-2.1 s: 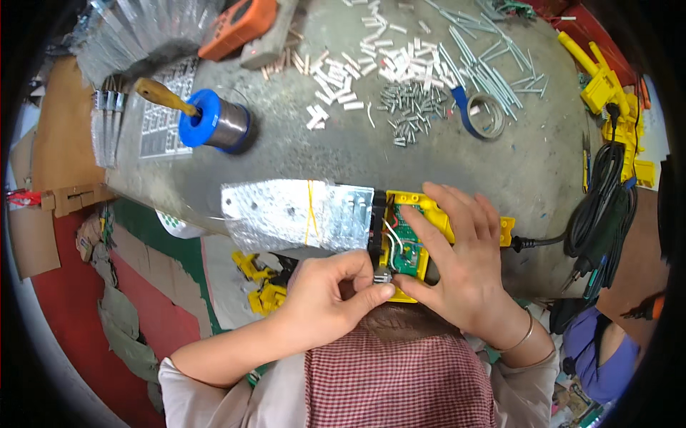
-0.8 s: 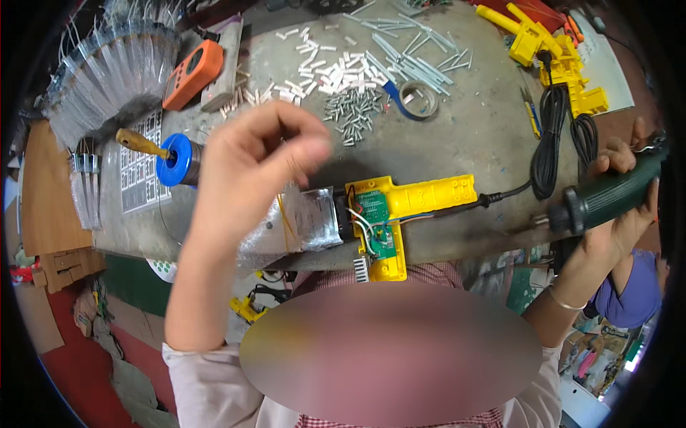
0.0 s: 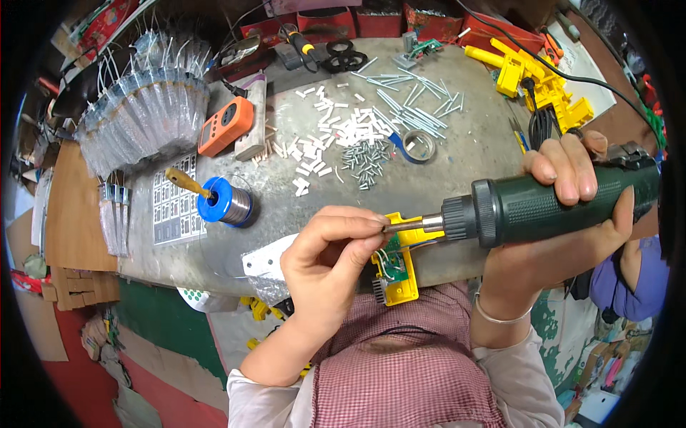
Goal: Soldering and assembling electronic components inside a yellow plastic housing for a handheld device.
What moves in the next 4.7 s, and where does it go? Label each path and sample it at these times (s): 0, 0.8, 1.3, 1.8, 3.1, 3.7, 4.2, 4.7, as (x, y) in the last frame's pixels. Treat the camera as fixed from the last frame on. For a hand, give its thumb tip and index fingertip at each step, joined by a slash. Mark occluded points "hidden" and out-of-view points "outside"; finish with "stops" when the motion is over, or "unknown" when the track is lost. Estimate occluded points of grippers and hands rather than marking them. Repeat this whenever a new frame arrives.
yellow handheld welder with metal heating plate: (384, 244) (379, 245) (377, 250) (371, 250) (368, 243) (366, 256) (359, 240) (335, 250)
dark green electric screwdriver: (547, 205) (510, 248) (482, 269) (454, 301) (588, 190) (543, 184) stops
bundled black power cord with plug: (540, 126) (540, 126) (540, 126) (540, 126) (540, 126) (540, 126) (539, 143) (432, 66)
left hand: (375, 239)/(371, 226) (363, 250)/(406, 201) (371, 251)/(403, 192) (374, 250)/(402, 190) (332, 263)/(325, 217) (301, 296)/(299, 259) (297, 249)/(300, 247) (276, 257)/(280, 256)
right hand: (625, 192)/(598, 141) (601, 250)/(564, 184) (543, 331)/(514, 229) (488, 357)/(489, 243) (611, 164)/(588, 131) (548, 127)/(551, 117) (556, 64)/(554, 58) outside

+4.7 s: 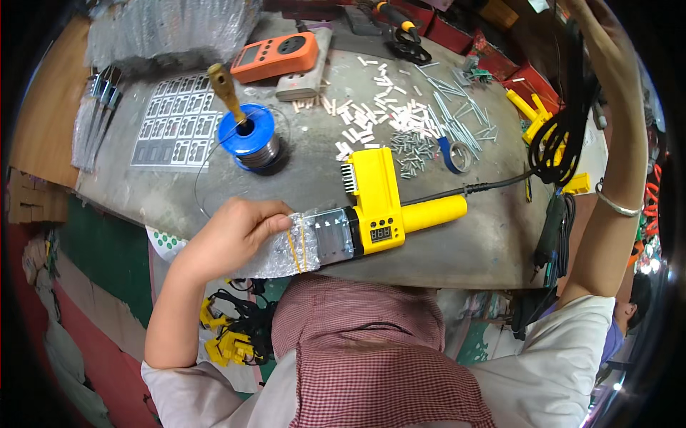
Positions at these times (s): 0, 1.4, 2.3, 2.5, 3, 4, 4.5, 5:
yellow handheld welder with metal heating plate: (360, 230) (338, 222) stops
bundled black power cord with plug: (566, 123) (406, 81) (371, 54) stops
sheet of grey panel stickers: (179, 123) (179, 123) (176, 109) (173, 87) (174, 100) (167, 158) stops
grey control panel sticker: hidden hidden hidden hidden hidden (235, 171) (329, 179) (368, 219)
left hand: (290, 221)/(288, 221) (219, 226)/(200, 187) (127, 165)/(120, 153) (133, 170)/(122, 153) (152, 159)/(145, 135) (235, 190)/(213, 186) (313, 206)/(300, 174) (316, 248)/(320, 236)
right hand: outside (307, 44)/(317, 34) (144, 138)/(154, 126) (143, 169)/(158, 155) (165, 158)/(176, 154) (244, 177)/(263, 199) (356, 180)/(366, 183) (385, 215)/(384, 222)

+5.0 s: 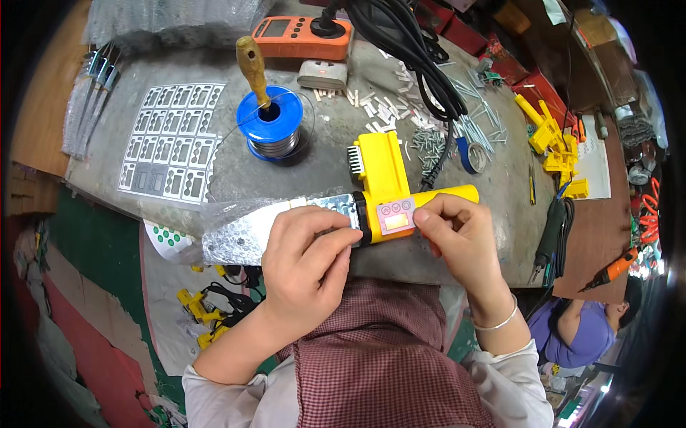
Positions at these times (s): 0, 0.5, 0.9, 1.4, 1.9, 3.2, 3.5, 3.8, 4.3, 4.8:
yellow handheld welder with metal heating plate: (367, 217) (364, 217) (366, 215) (365, 215) (360, 219) (359, 217) (361, 217) (367, 216) (353, 225) (353, 225)
grey control panel sticker: (396, 216) (395, 216) (396, 218) (392, 226) (388, 234) (382, 212) (385, 213) (391, 210) stops
white sheet of round green stickers: (171, 242) (171, 242) (171, 242) (171, 242) (171, 242) (171, 242) (171, 242) (171, 242) (187, 247) (182, 245)
left hand: (343, 245)/(353, 233) (344, 249)/(358, 238) (347, 254)/(365, 237) (357, 260)/(378, 239) (353, 264)/(374, 242) (223, 280)/(237, 264) (189, 282)/(195, 268) (169, 277)/(166, 259) (193, 259)/(188, 240) (173, 247)/(169, 234)
right hand: (414, 213)/(410, 219) (411, 211)/(408, 219) (411, 214)/(410, 224) (407, 222)/(414, 231) (415, 209)/(433, 208) (392, 202)/(417, 199) (397, 200)/(422, 199) (404, 193)/(423, 198) (272, 273)/(264, 264) (170, 253)/(168, 245)

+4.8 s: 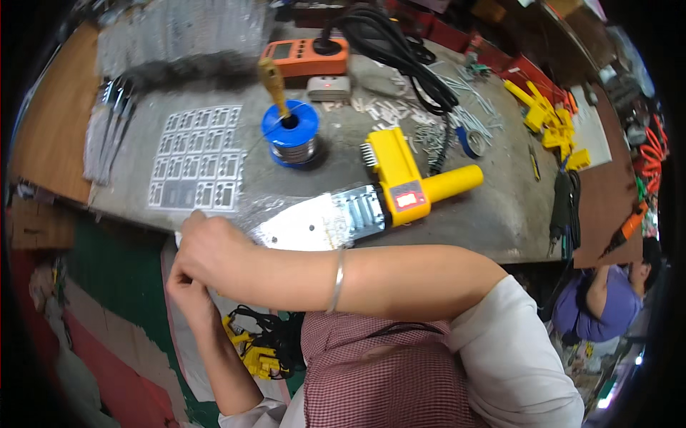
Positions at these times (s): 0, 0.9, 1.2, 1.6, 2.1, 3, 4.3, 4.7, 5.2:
yellow handheld welder with metal heating plate: (384, 207) (384, 207) (393, 195) (390, 196) (393, 191) (395, 190) (404, 181) (402, 184) (397, 189)
left hand: (206, 261)/(200, 249) (169, 275)/(155, 272) (365, 257)/(341, 194) (372, 253)/(346, 186) (368, 254)/(393, 201) (372, 247)/(396, 205) (360, 253)/(399, 203) (361, 252)/(401, 201) (365, 249)/(406, 200)
right hand: (204, 264)/(202, 257) (303, 176)/(307, 169) (419, 154)/(419, 153) (419, 167)/(418, 162) (449, 182)/(448, 167) (436, 189)/(438, 180) stops

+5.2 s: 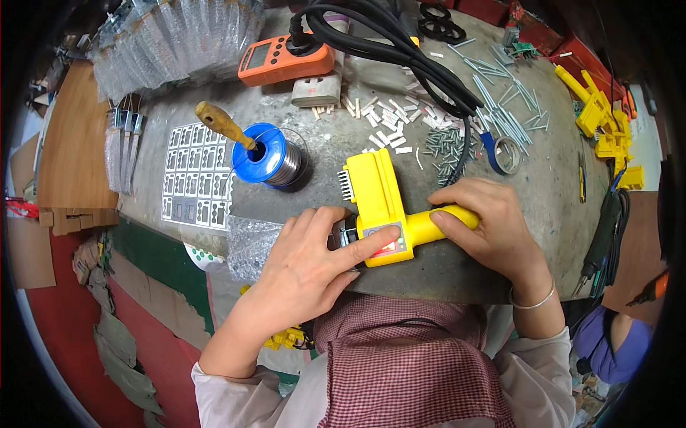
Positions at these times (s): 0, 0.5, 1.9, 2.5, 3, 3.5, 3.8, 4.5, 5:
yellow handheld welder with metal heating plate: (358, 241) (361, 242) (367, 235) (362, 226) stops
bundled black power cord with plug: (399, 51) (399, 51) (384, 53) (344, 53) hidden hidden hidden hidden hidden
left hand: (347, 275)/(393, 233) (362, 288)/(331, 202) (361, 268)/(338, 199) (371, 262)/(391, 219) (369, 262)/(386, 220) stops
right hand: (437, 219)/(442, 205) (440, 216)/(444, 203) (300, 47)/(304, 33) (288, 45)/(290, 31) (285, 45)/(287, 32) (284, 45)/(286, 32) (287, 42)/(285, 32) stops

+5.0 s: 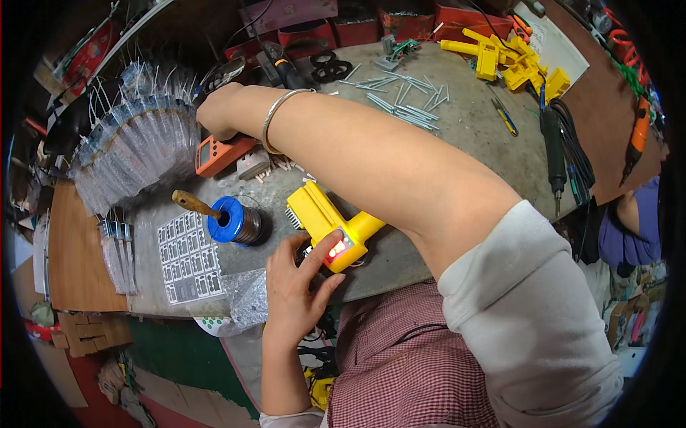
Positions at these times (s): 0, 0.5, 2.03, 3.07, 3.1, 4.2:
yellow handheld welder with metal heating plate: (318, 251) (318, 252) (317, 252) (319, 255) (319, 254) (337, 259)
left hand: (342, 277)/(334, 235) (341, 280)/(324, 243) (339, 278)/(334, 236) (344, 284)/(303, 230) (344, 286)/(297, 231) (336, 290)/(289, 253)

